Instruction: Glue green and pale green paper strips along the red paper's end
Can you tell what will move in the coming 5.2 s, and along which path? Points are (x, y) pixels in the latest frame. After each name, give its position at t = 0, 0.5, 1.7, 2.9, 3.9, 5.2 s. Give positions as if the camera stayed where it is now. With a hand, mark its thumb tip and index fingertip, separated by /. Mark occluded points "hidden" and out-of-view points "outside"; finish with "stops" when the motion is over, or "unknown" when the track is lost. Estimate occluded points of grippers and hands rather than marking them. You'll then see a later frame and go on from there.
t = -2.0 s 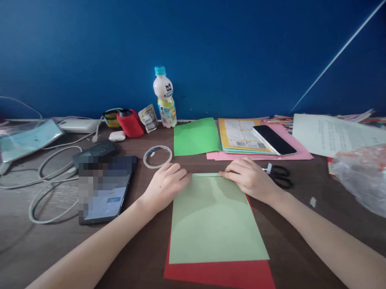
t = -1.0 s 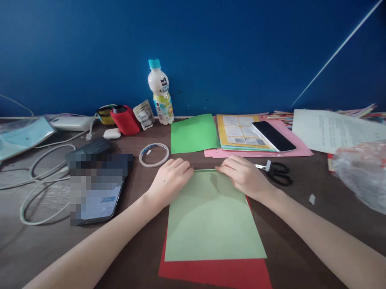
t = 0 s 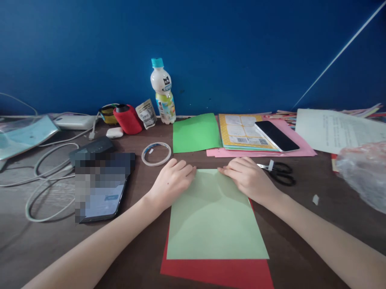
pale green paper sheet: (212, 210) (212, 209) (213, 210) (198, 215) (209, 220) (215, 228)
left hand: (192, 172)/(192, 170) (192, 173)/(194, 170) (181, 175)/(192, 169) (183, 166)/(180, 169) (194, 178)/(195, 173) (199, 180)/(197, 182)
right hand: (227, 171)/(221, 174) (226, 170)/(222, 173) (245, 171)/(239, 176) (233, 161)/(223, 162) (212, 179)/(211, 174) (209, 180)/(211, 182)

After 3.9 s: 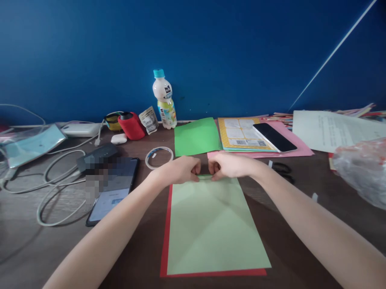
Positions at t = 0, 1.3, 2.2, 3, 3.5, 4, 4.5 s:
pale green paper sheet: (212, 220) (218, 226) (210, 222) (202, 229) (187, 213) (197, 216) (213, 215)
left hand: (197, 180)/(197, 175) (202, 181)/(200, 184) (203, 176)/(199, 177) (197, 178)/(193, 180) (182, 167)/(177, 169) (188, 170)/(187, 173) (190, 168)/(187, 171)
right hand: (214, 180)/(213, 176) (211, 181)/(213, 183) (209, 175)/(211, 177) (209, 181)/(213, 183) (229, 174)/(231, 180) (200, 174)/(202, 179) (212, 170)/(216, 176)

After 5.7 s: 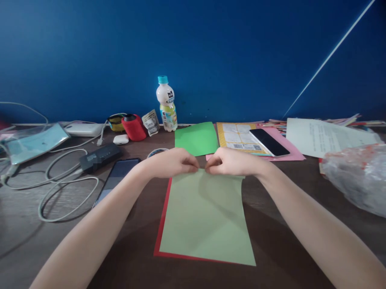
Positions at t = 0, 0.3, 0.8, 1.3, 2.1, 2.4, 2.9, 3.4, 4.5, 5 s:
pale green paper sheet: (206, 214) (196, 207) (179, 203) (194, 207) (178, 220) (175, 223) (171, 224) (171, 223) (175, 200) (175, 201)
left hand: (195, 170)/(196, 175) (187, 165)/(188, 170) (172, 161)/(172, 164) (184, 161)/(184, 152) (198, 161)/(194, 169) (196, 162)/(193, 171) (198, 165)/(197, 174) (198, 161)/(196, 169) (194, 180)/(198, 165) (194, 179)/(199, 164)
right hand: (212, 172)/(216, 180) (220, 169)/(219, 176) (228, 157)/(228, 167) (203, 168)/(205, 169) (200, 165)/(204, 171) (205, 169)/(205, 175) (208, 168)/(205, 174) (205, 165)/(205, 171) (214, 172)/(201, 164) (211, 172)/(201, 164)

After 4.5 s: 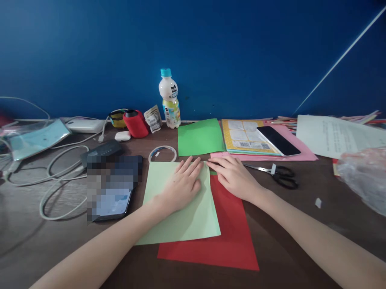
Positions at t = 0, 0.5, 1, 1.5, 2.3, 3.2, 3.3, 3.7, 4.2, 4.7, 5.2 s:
pale green paper sheet: (178, 201) (178, 201) (179, 201) (179, 201) (190, 221) (172, 231) (172, 232) (171, 233) (176, 229) (175, 226) (183, 216)
left hand: (198, 179)/(202, 163) (198, 179)/(203, 163) (198, 179)/(202, 163) (198, 179)/(203, 162) (201, 175)/(204, 163) (202, 179)/(206, 186) (201, 180)/(205, 187) (201, 179)/(205, 186) (202, 177)/(205, 183) (202, 175)/(205, 180) (205, 183)/(210, 177)
right hand: (219, 172)/(205, 163) (216, 171)/(205, 163) (216, 172)/(205, 162) (215, 173)/(205, 164) (212, 168)/(213, 170) (212, 180)/(213, 183) (212, 180)/(213, 185) (211, 179)/(213, 185) (212, 180)/(212, 182) (211, 181)/(211, 182) (214, 173)/(211, 169)

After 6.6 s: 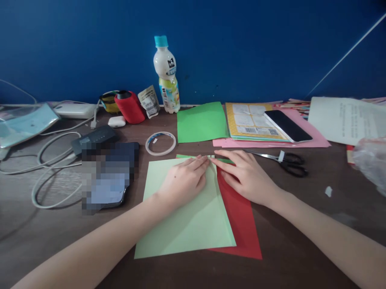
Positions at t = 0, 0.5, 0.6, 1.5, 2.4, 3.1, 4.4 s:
right hand: (226, 171)/(211, 160) (224, 170)/(210, 160) (224, 171)/(209, 160) (225, 172)/(212, 165) (225, 172)/(213, 161) (228, 175)/(212, 166) (229, 174)/(214, 168)

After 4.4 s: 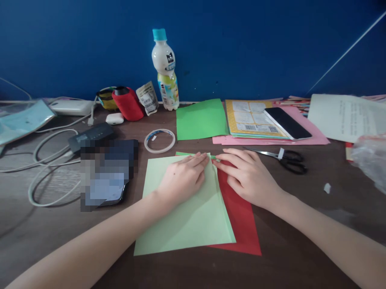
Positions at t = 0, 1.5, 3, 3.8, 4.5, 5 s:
pale green paper sheet: (182, 201) (182, 201) (188, 223) (182, 224) (181, 224) (185, 222)
left hand: (201, 170)/(210, 160) (202, 169)/(209, 160) (208, 167)/(200, 172) (208, 168)/(201, 172) (207, 167)/(201, 172) (208, 165)/(204, 168)
right hand: (229, 171)/(213, 166) (222, 177)/(213, 171) (218, 174)/(216, 174) (218, 177)/(216, 178) (219, 177)/(216, 177) (217, 176)/(220, 181)

